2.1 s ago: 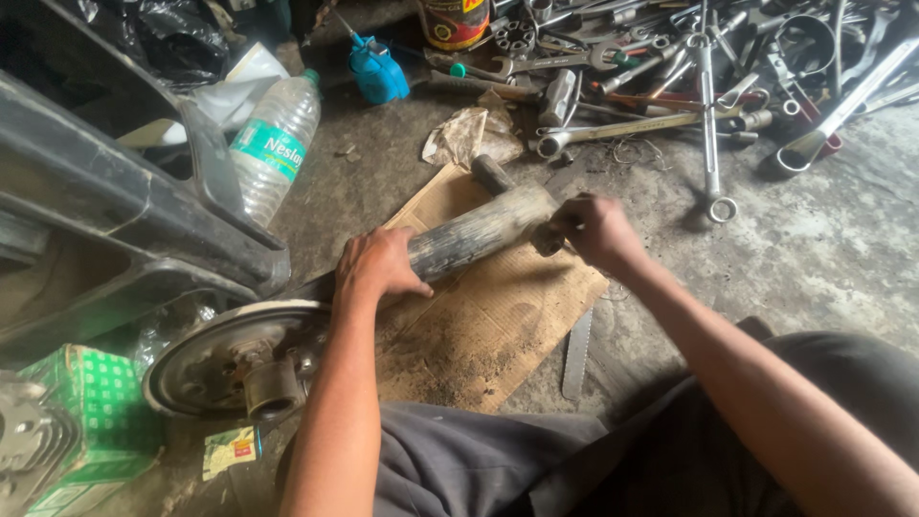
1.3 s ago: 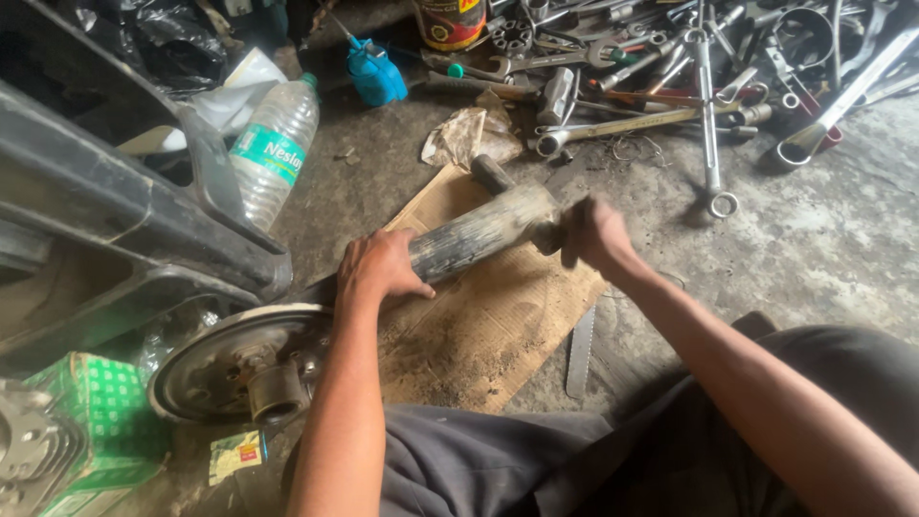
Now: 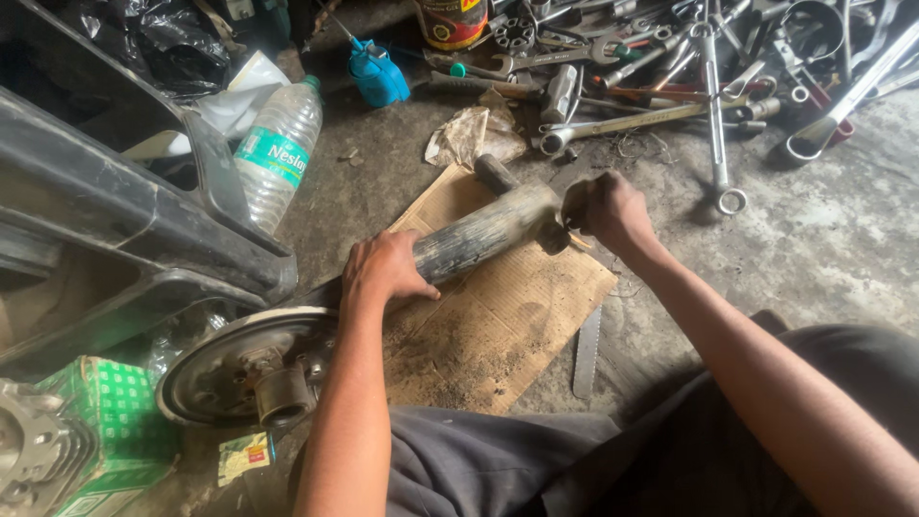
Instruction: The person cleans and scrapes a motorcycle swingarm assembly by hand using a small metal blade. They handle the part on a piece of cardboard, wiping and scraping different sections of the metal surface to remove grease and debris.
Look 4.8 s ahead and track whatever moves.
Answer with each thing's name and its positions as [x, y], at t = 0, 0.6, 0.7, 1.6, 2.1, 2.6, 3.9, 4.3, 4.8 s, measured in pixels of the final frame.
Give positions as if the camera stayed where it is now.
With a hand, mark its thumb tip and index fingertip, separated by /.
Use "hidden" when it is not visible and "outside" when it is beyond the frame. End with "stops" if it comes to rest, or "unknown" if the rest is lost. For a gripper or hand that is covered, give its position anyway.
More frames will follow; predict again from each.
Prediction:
dark piece of sandpaper: [576, 205] [556, 262] [551, 267] [568, 234] [569, 267] [557, 257] [556, 257] [561, 249] [556, 232]
right hand: [583, 187]/[576, 203] [553, 249]/[544, 259] [561, 235]/[542, 253] [588, 203]/[566, 235] [590, 218]/[576, 238] [570, 231]/[547, 240] [571, 220]/[550, 226] [567, 232]/[547, 234] [539, 243]/[557, 225]

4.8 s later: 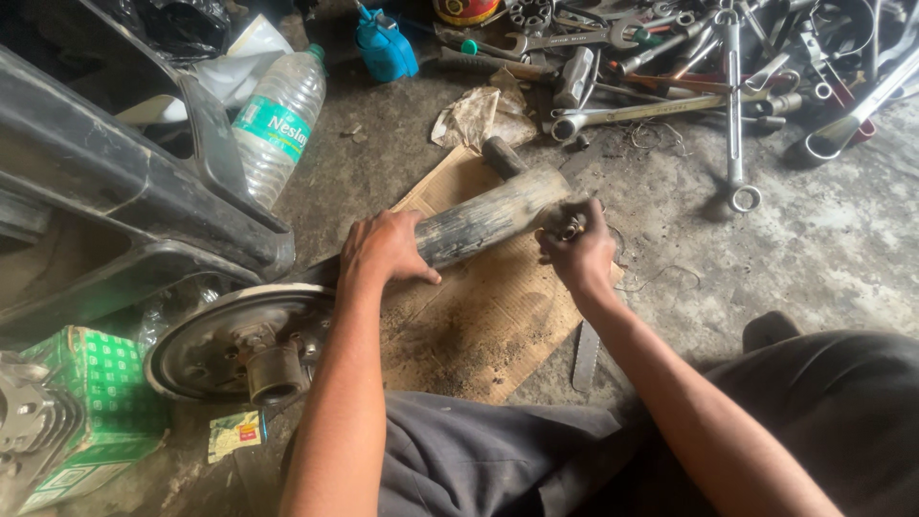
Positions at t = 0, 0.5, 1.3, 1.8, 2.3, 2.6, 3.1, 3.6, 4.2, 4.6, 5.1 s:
dark piece of sandpaper: [563, 221] [565, 219] [557, 239] [563, 223] [571, 204] [571, 196] [562, 197] [562, 207] [567, 215] stops
right hand: [545, 232]/[564, 214] [549, 223]/[554, 205] [559, 226]/[565, 211] [562, 209]/[563, 204] [578, 194]/[568, 195] [581, 188]/[572, 186] [570, 198]/[567, 202] [568, 206]/[569, 203] [577, 201]/[574, 210] stops

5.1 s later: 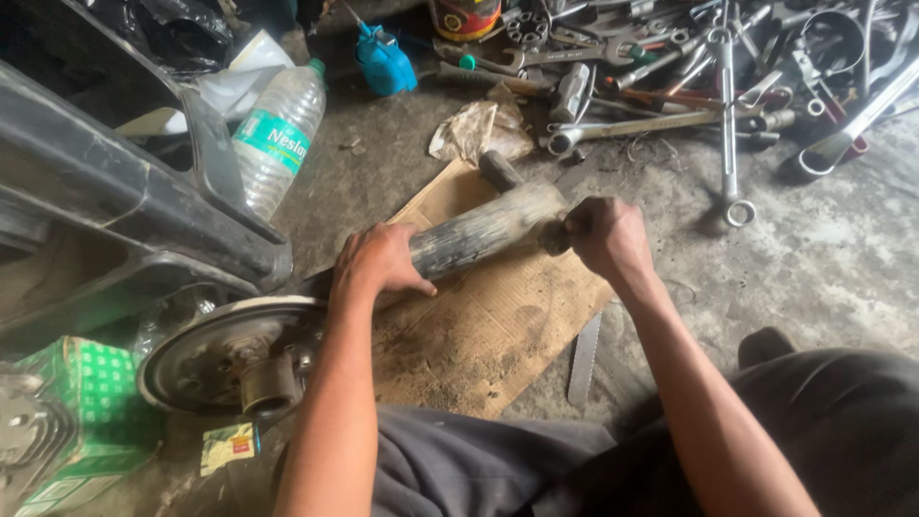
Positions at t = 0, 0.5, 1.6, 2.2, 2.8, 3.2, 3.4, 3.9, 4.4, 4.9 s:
dark piece of sandpaper: [561, 231] [562, 232] hidden [553, 217] [539, 232] [542, 234] [549, 245] [547, 242] [549, 237] [542, 233]
right hand: [577, 218]/[574, 221] [573, 219]/[569, 220] [621, 203]/[594, 178] [520, 238]/[518, 229] [522, 239]/[555, 213] [534, 231]/[550, 249] [551, 219]/[540, 245] [524, 252]/[551, 252] [538, 223]/[542, 243] [526, 229]/[558, 234]

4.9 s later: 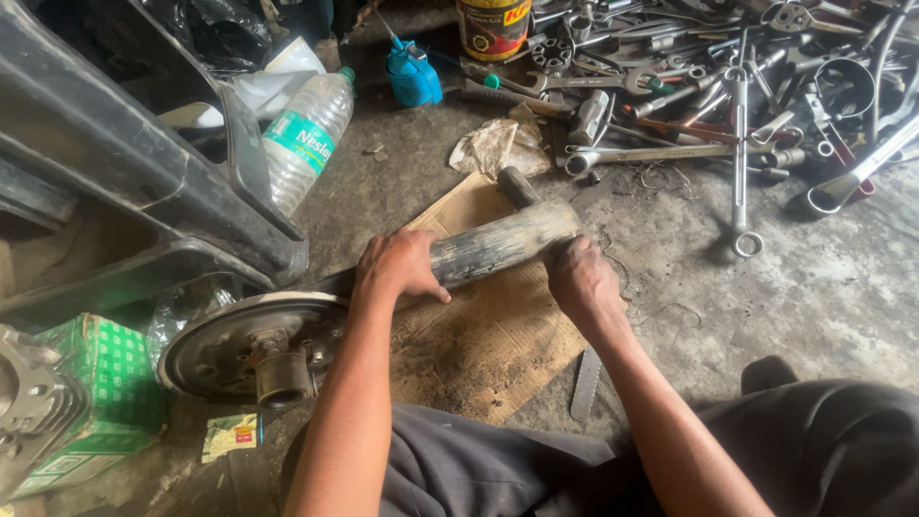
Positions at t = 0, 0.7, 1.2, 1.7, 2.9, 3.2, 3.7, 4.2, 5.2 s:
right hand: [544, 247]/[575, 254] [564, 233]/[546, 249] [572, 228]/[554, 249] [573, 223]/[552, 248] [573, 247]/[577, 271] [556, 252]/[588, 249] [544, 252]/[564, 250] [563, 226]/[550, 258] [575, 224]/[550, 249]

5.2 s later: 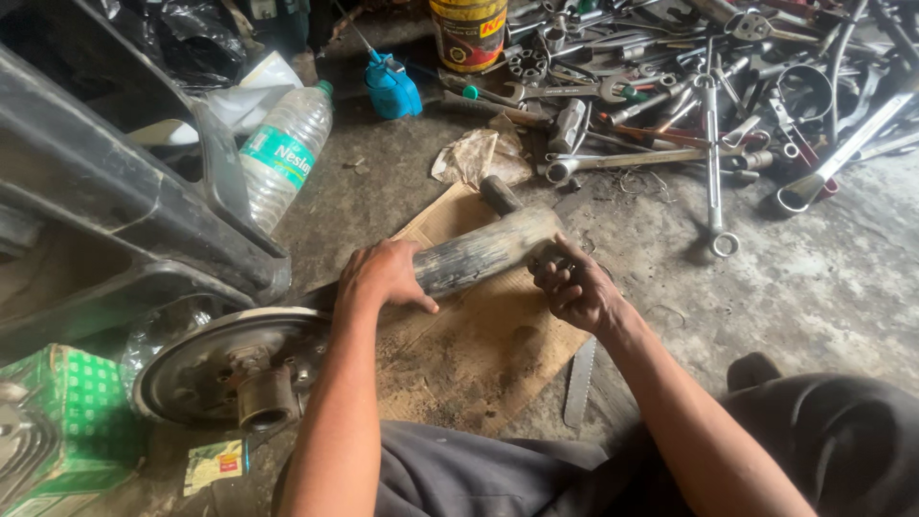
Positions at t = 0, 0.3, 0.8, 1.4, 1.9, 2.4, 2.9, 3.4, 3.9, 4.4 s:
dark piece of sandpaper: [546, 261] [550, 266] [556, 258] [566, 244] [607, 305] [617, 343] [629, 392] stops
short serrated metal blade: [579, 382] [579, 382] [579, 382] [579, 382] [579, 382] [579, 403] [525, 274] [585, 257] [538, 260] [549, 252]
left hand: [431, 312]/[417, 257] [432, 314]/[423, 254] [430, 313]/[416, 262] [435, 312]/[420, 263] [434, 316]/[425, 257] [434, 314]/[425, 258] [436, 316]/[422, 261] [438, 313]/[420, 268] [508, 252]/[512, 263] [503, 282]/[505, 307]
right hand: [561, 232]/[538, 256] [547, 244]/[536, 258] [530, 265]/[536, 270] [553, 262]/[565, 268] [616, 341]/[599, 308] [555, 367]/[528, 368] [550, 287]/[525, 277] [581, 258]/[553, 261] [558, 256]/[555, 252] [567, 232]/[564, 219]

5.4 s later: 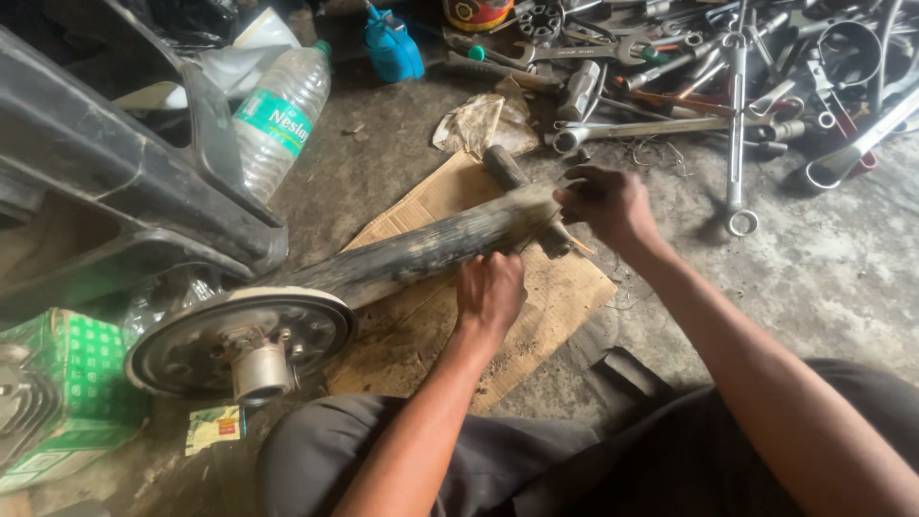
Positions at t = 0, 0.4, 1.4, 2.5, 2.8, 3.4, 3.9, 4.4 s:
short serrated metal blade: [541, 227] [545, 226] [553, 217] [561, 221] [570, 225] [566, 224] [562, 221] [558, 217]
left hand: [503, 265]/[508, 286] [505, 254]/[508, 272] [511, 245]/[514, 273] [520, 230]/[522, 258] [525, 229]/[519, 251] [511, 230]/[513, 250] [522, 230]/[524, 232] [501, 231]/[506, 249]
right hand: [568, 190]/[573, 168] [563, 195]/[567, 173] [581, 184]/[585, 168] [595, 196]/[594, 200] [598, 211]/[602, 219] [587, 210]/[595, 219] [587, 207]/[599, 216] [588, 199]/[607, 183]

